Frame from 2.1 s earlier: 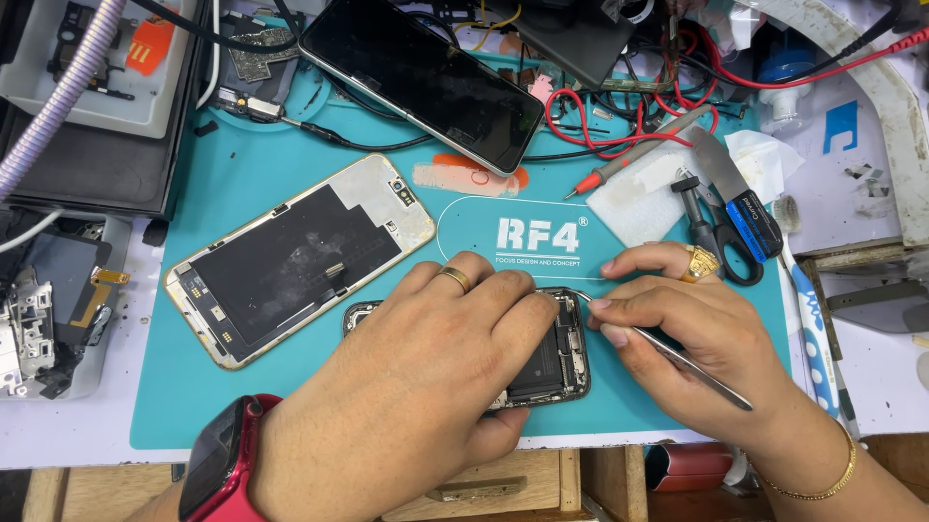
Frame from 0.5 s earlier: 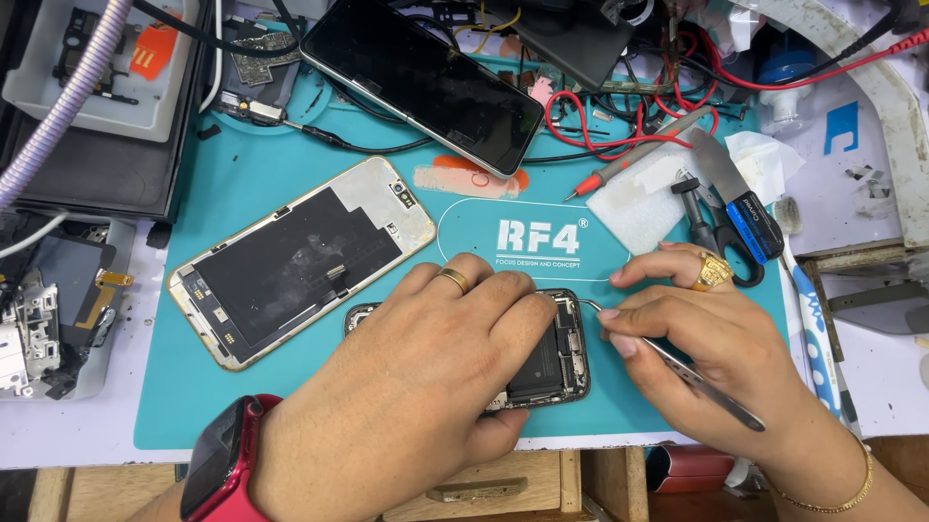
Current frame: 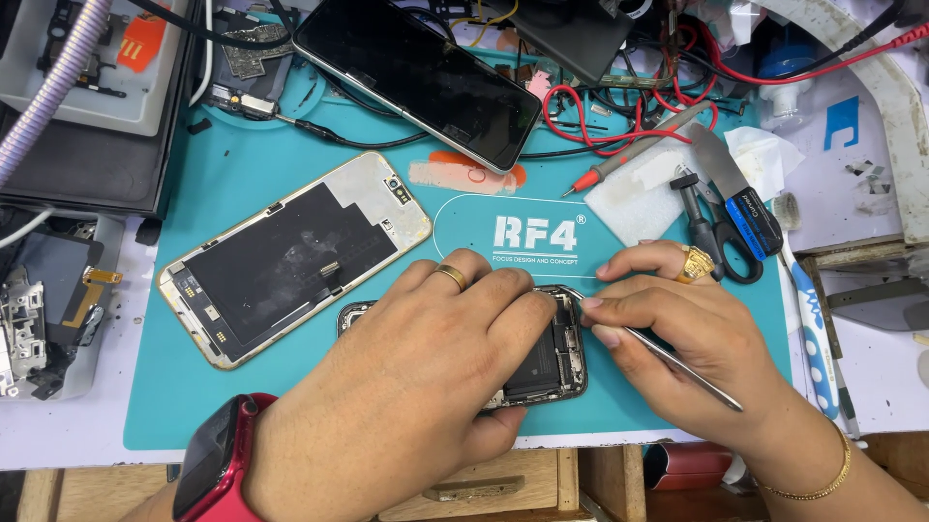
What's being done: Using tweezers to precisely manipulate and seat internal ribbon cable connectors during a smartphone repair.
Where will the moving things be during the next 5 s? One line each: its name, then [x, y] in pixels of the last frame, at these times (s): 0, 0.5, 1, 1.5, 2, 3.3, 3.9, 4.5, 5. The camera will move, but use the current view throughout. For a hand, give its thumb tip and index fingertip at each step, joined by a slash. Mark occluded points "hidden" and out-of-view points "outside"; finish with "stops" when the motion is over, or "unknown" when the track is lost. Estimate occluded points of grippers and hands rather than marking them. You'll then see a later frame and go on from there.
curved metal tweezers: [653, 345] [671, 347] [669, 342] [667, 345] [662, 348] [673, 345] [667, 352] [673, 344] [669, 342]
right hand: [605, 330]/[596, 321] [617, 322]/[607, 319] [616, 322]/[607, 312] [615, 323]/[608, 312] [609, 324]/[607, 322] [621, 329]/[619, 320] [614, 335]/[606, 326] stops

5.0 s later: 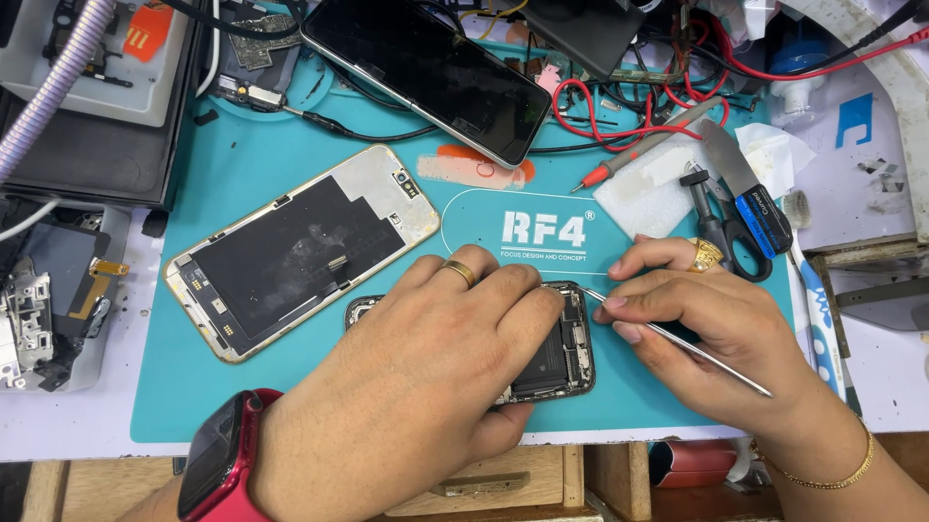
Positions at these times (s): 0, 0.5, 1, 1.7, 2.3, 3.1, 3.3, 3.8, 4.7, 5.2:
curved metal tweezers: [678, 341] [674, 338] [670, 334] [684, 332] [670, 331] [677, 335] [680, 336] [686, 338] [716, 428] [688, 381]
left hand: [513, 420]/[535, 325] [517, 416]/[534, 327] [519, 418]/[538, 322] [514, 416]/[541, 320] [517, 416]/[538, 324] [523, 418]/[542, 319] [522, 418]/[537, 324] [523, 416]/[533, 327] [623, 416]/[631, 351] [598, 363]/[576, 374]
right hand: [622, 327]/[617, 323] [617, 322]/[613, 318] [612, 322]/[604, 315] [624, 315]/[620, 312] [612, 318]/[602, 312] [621, 316]/[612, 314] [623, 314]/[614, 313] [626, 320]/[618, 320] [675, 439]/[682, 405] [643, 394]/[642, 351]

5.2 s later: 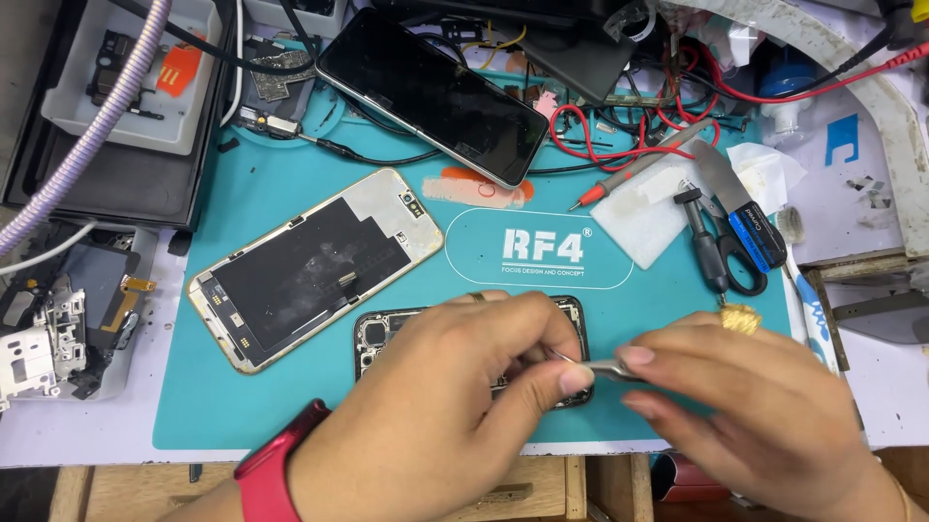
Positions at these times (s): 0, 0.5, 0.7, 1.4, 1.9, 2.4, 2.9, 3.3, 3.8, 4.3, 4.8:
curved metal tweezers: [675, 389] [686, 325] [680, 326] [672, 332] [681, 338] [681, 382] [718, 317] [704, 342] [748, 395] [677, 427] [651, 414]
opened smartphone body with exposed battery: [473, 357] [477, 356] [481, 355] [477, 356] [477, 358] [485, 354] [485, 354] [485, 354] [473, 370] [474, 378] [484, 380]
left hand: [587, 371]/[567, 381] [532, 312]/[494, 339] [528, 315]/[507, 327] [502, 341]/[504, 348] [508, 338]/[505, 345] [583, 373]/[581, 392] [587, 460]/[554, 475] [622, 474]/[580, 494] [534, 431]/[548, 300] [549, 425]/[511, 292] [552, 427]/[511, 295]
right hand: [636, 403]/[634, 360] [657, 332]/[651, 311] [644, 329]/[639, 312] [636, 334]/[624, 320] [640, 328]/[620, 337] [647, 381]/[628, 354] [694, 328]/[702, 296] [756, 468]/[645, 289] [699, 367]/[670, 358] [635, 407]/[623, 387] [613, 409]/[606, 379]

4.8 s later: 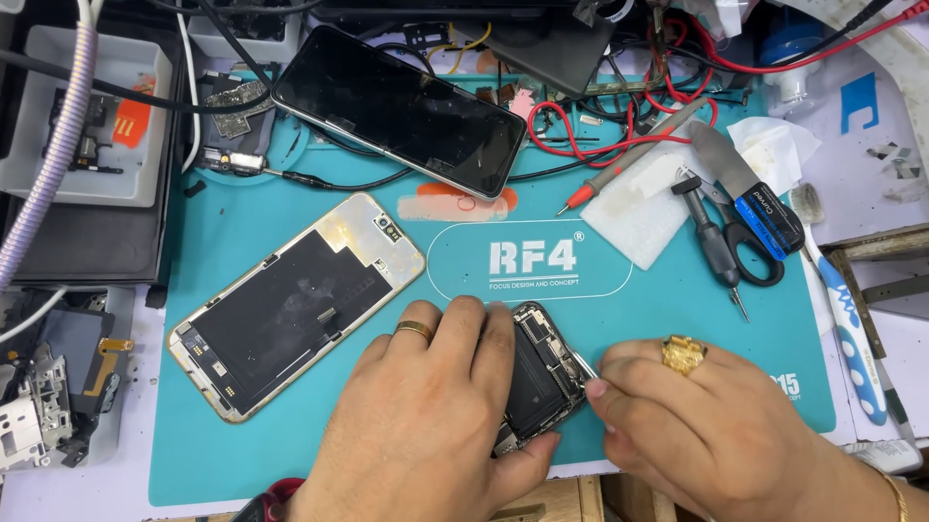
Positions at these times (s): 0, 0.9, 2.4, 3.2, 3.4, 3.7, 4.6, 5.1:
curved metal tweezers: [653, 431] [673, 439] [673, 444] [646, 429] [668, 445] [675, 443] [680, 459] [681, 449]
right hand: [612, 428]/[604, 395] [632, 414]/[624, 401] [627, 411]/[618, 403] [614, 408]/[601, 384] [623, 411]/[611, 398] [624, 413]/[614, 400] [634, 431]/[625, 415] [633, 430]/[626, 411]

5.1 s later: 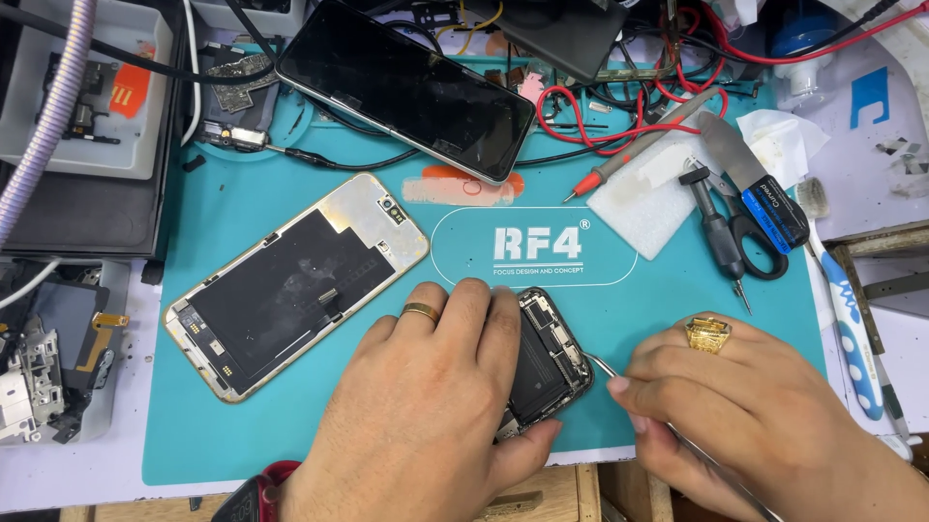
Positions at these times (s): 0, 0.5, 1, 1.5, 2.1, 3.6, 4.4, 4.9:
curved metal tweezers: [685, 441] [685, 442] [731, 431] [722, 400] [722, 395] [701, 366] stops
left hand: [556, 432]/[499, 309] [557, 433]/[498, 309] [553, 432]/[499, 312] [551, 439]/[501, 309] [550, 440]/[500, 310] [483, 367]/[511, 325] [492, 380]/[509, 343] [499, 368]/[509, 350]
right hand: [636, 421]/[630, 402] [637, 417]/[626, 400] [665, 425]/[664, 402] [667, 414]/[642, 388] [665, 404]/[639, 385] [656, 377]/[633, 358] [656, 390]/[634, 366] [659, 376]/[636, 358]

